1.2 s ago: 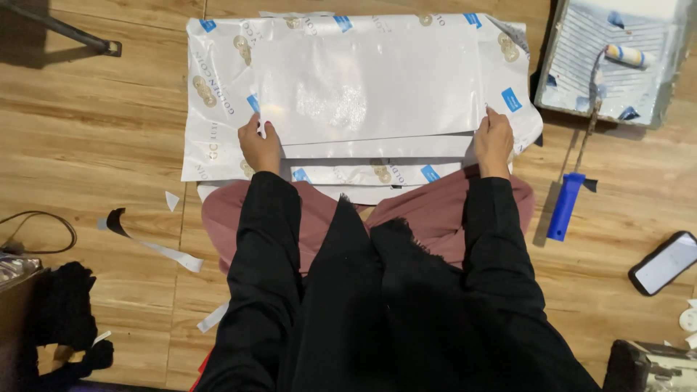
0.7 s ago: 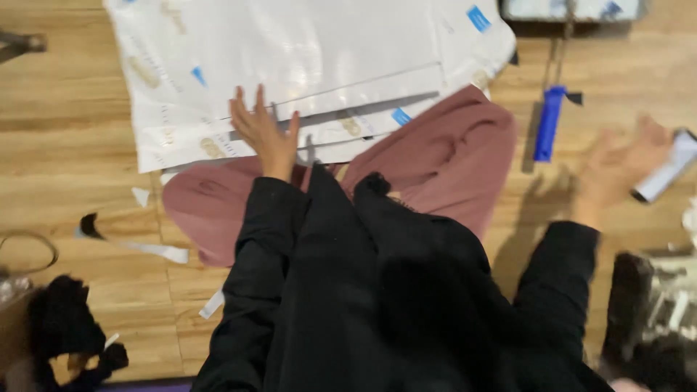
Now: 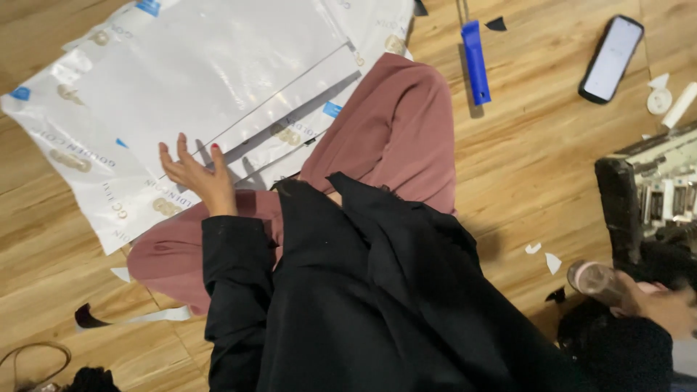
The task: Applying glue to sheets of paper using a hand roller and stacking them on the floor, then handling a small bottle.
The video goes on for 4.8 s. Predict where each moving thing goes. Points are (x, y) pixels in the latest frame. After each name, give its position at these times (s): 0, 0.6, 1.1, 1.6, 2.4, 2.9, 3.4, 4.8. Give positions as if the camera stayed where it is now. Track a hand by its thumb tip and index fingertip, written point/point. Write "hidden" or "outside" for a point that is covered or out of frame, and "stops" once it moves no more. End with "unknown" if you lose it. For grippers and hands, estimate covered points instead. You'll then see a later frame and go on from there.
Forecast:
clear plastic bottle: (597, 281) (596, 229) (551, 175) outside (335, 236) (323, 150) (348, 82) hidden
pink bottle lid with straw: (645, 292) (639, 229) (617, 169) outside (349, 212) (349, 110) (380, 36) outside
left hand: (210, 146)/(182, 134) (234, 133)/(196, 117) (245, 103)/(198, 72) (352, 126)/(255, 42) (353, 256)/(345, 198) (350, 177)/(312, 118) (366, 122)/(340, 45) unknown
right hand: (617, 284)/(672, 297) (626, 230)/(664, 229) unknown

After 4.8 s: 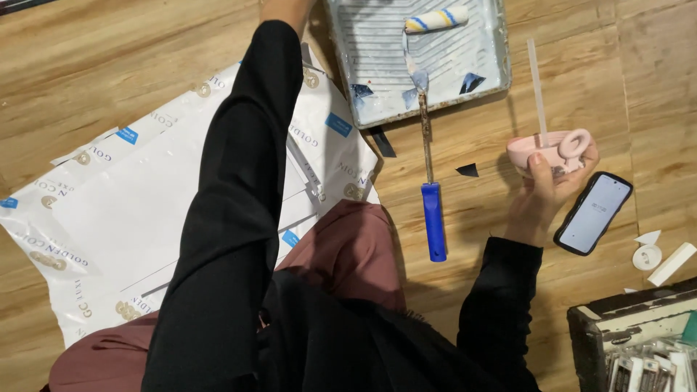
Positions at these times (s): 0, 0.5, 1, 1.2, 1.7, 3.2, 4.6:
clear plastic bottle: hidden hidden hidden (361, 93) (274, 341) (203, 370) outside
pink bottle lid with straw: (547, 154) (534, 162) (548, 170) (606, 227) (294, 389) (220, 383) outside
right hand: (538, 158)/(581, 134) (526, 165)/(565, 145) (542, 183)/(588, 154) (573, 257)/(681, 203) outside/(271, 363) outside/(216, 350) outside

